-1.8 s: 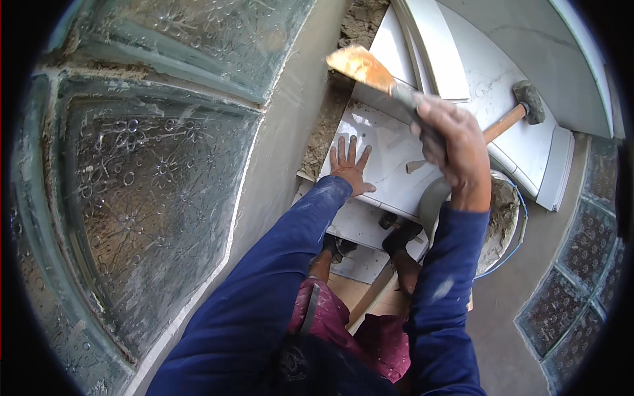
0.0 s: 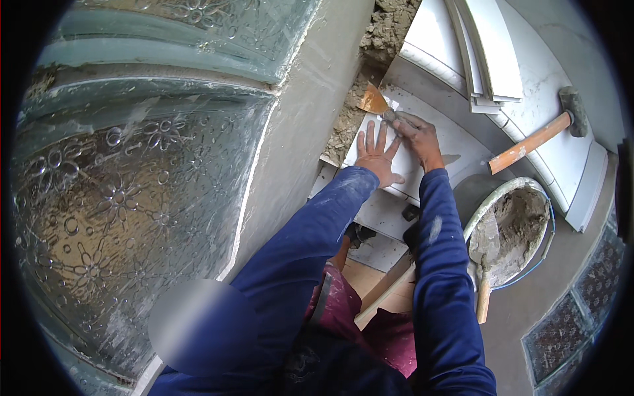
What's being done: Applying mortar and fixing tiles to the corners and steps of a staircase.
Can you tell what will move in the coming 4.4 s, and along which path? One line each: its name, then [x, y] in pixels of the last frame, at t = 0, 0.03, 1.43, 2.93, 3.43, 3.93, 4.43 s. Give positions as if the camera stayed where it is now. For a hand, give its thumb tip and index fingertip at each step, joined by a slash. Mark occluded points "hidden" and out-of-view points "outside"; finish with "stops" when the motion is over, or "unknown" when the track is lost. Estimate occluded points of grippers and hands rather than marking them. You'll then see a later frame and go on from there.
putty knife with orange blade and grey handle: [384, 111] [384, 112] [369, 105] [369, 115] [361, 139] [406, 214] [389, 225]
left hand: [401, 179]/[397, 135] [400, 179]/[397, 135] [387, 171]/[386, 138] [402, 168]/[401, 133] [369, 187]/[363, 170] [337, 149]/[330, 145] [343, 107]/[331, 121]
right hand: [396, 122]/[397, 113] [395, 124]/[395, 116] [373, 129]/[378, 107] [362, 138]/[369, 120] [365, 153]/[367, 138] [401, 236]/[407, 214] [391, 248]/[396, 225]

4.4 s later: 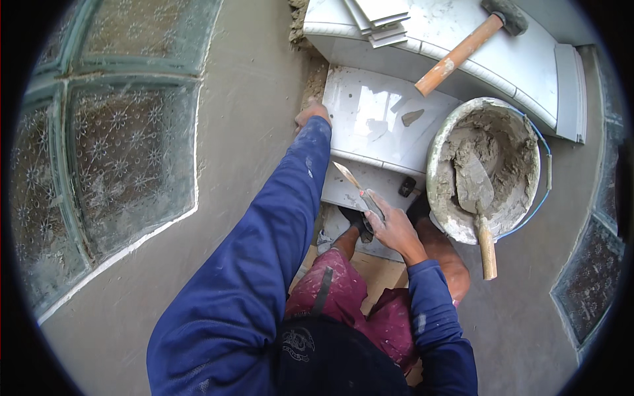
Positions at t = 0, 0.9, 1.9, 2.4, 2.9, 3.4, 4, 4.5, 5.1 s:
putty knife with orange blade and grey handle: [362, 191] [364, 187] [366, 184] [370, 184] [372, 186] [374, 187] [377, 188] [368, 186] [367, 187]
left hand: [308, 101]/[303, 117] [297, 85]/[294, 81] [280, 31]/[285, 34] [319, 121]/[318, 115] [303, 112]/[301, 104] [300, 117]/[303, 110] [307, 97]/[306, 86] [349, 92]/[340, 70] [301, 131]/[298, 113]

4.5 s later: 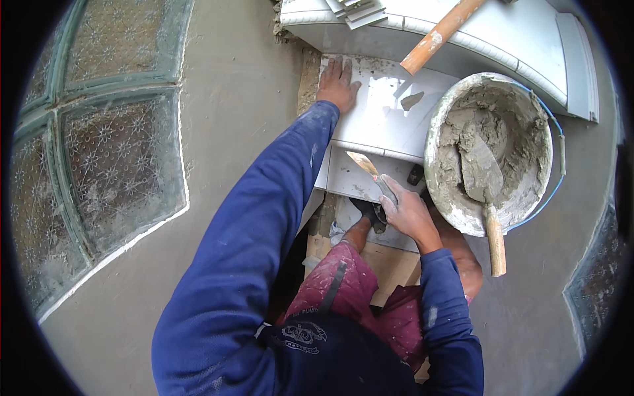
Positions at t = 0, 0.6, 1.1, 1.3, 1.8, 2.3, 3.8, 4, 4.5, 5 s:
putty knife with orange blade and grey handle: [376, 177] [376, 178] [375, 178] [378, 180] [375, 177] [376, 178] [404, 236] [427, 252] [505, 235] [554, 95]
left hand: [356, 83]/[346, 62] [312, 124]/[308, 107] [305, 130]/[308, 111] [305, 133]/[311, 115] [307, 135]/[309, 119] [324, 139]/[321, 137] [308, 226]/[312, 226] [305, 219]/[311, 220] [309, 215]/[315, 214] [308, 226]/[312, 224]
right hand: [385, 200]/[388, 178] [384, 200]/[387, 178] [383, 200]/[386, 177] [384, 201]/[387, 179] [384, 199]/[387, 177] [385, 199]/[387, 176] [411, 259]/[410, 254] [430, 276]/[427, 269] [493, 266]/[494, 251] [545, 116]/[554, 101]

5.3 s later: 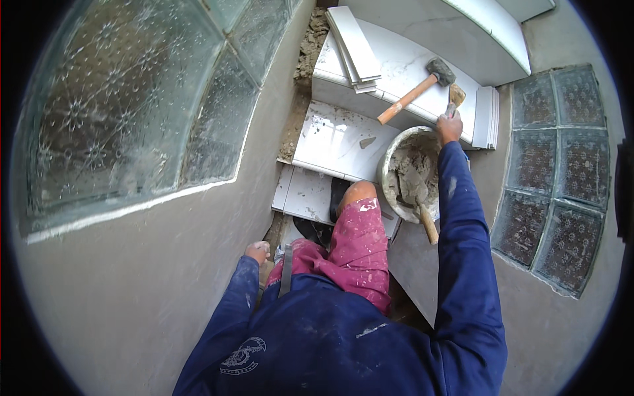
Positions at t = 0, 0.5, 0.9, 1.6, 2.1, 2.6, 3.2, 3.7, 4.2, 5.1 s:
narrow white tile strip: [355, 43] [355, 41] [376, 49] [318, 184] [311, 161] [293, 133] [293, 127] stops
left hand: [266, 243]/[270, 246] [270, 236]/[273, 236] [283, 233]/[285, 234] [321, 194]/[325, 188] [302, 193]/[306, 190] [283, 161]/[284, 158] [284, 154]/[285, 154] [287, 158]/[285, 158] [288, 161]/[282, 160] [287, 160]/[280, 162]
right hand: [444, 115]/[452, 109] [358, 73]/[378, 67] [377, 65]/[393, 69] [329, 224]/[331, 214] [311, 191]/[308, 186] [356, 222]/[362, 210] [352, 218]/[358, 210] stops

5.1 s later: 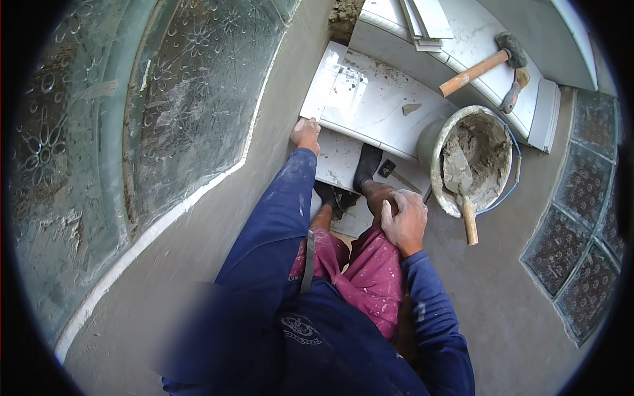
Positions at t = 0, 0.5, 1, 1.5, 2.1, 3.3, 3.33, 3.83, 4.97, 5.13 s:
narrow white tile strip: [324, 81] [324, 82] [324, 81] [324, 80] [316, 77] [314, 73] [317, 74] [321, 77] [343, 111] [359, 117]
left hand: [312, 118]/[303, 119] [315, 118]/[303, 118] [314, 119]/[303, 119] [314, 118]/[304, 117] [310, 114]/[304, 111] [304, 107]/[297, 105] [306, 108]/[298, 106] [310, 111]/[308, 109] [328, 144]/[326, 132] [341, 148]/[340, 136]
right hand: [387, 204]/[394, 195] [388, 204]/[395, 194] [388, 207]/[396, 198] [391, 214]/[399, 206] [367, 253]/[375, 245] [359, 264]/[362, 267] [359, 259]/[361, 260] [381, 174]/[385, 157] [380, 173]/[383, 153] [380, 172]/[383, 151]

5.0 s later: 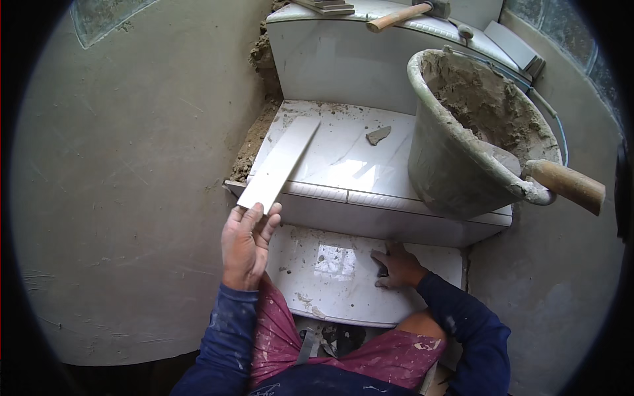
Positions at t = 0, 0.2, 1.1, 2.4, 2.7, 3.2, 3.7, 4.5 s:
putty knife with orange blade and grey handle: [463, 30] [463, 30] [463, 30] [463, 30] [463, 30] [463, 30] [463, 30] [438, 33]
narrow white tile strip: [280, 163] [305, 169] [367, 149] [358, 150] stops
small black rubber mallet: [386, 269] [385, 268] [390, 267] outside outside outside outside outside
large grey-headed mallet with orange wooden handle: [408, 14] [408, 14] [408, 14] [408, 14] [408, 14] [408, 14] [418, 33] [431, 39]
left hand: [257, 204]/[258, 194] [282, 213]/[282, 202] [384, 198]/[375, 211] [182, 394]/outside outside outside outside [169, 385]/outside
right hand: [380, 283]/[375, 253] [379, 283]/[374, 251] [395, 280]/[385, 245] [549, 235]/[533, 240] [547, 145]/[539, 159] [434, 40]/[441, 35] [404, 48]/[405, 48] [445, 54]/[448, 51]

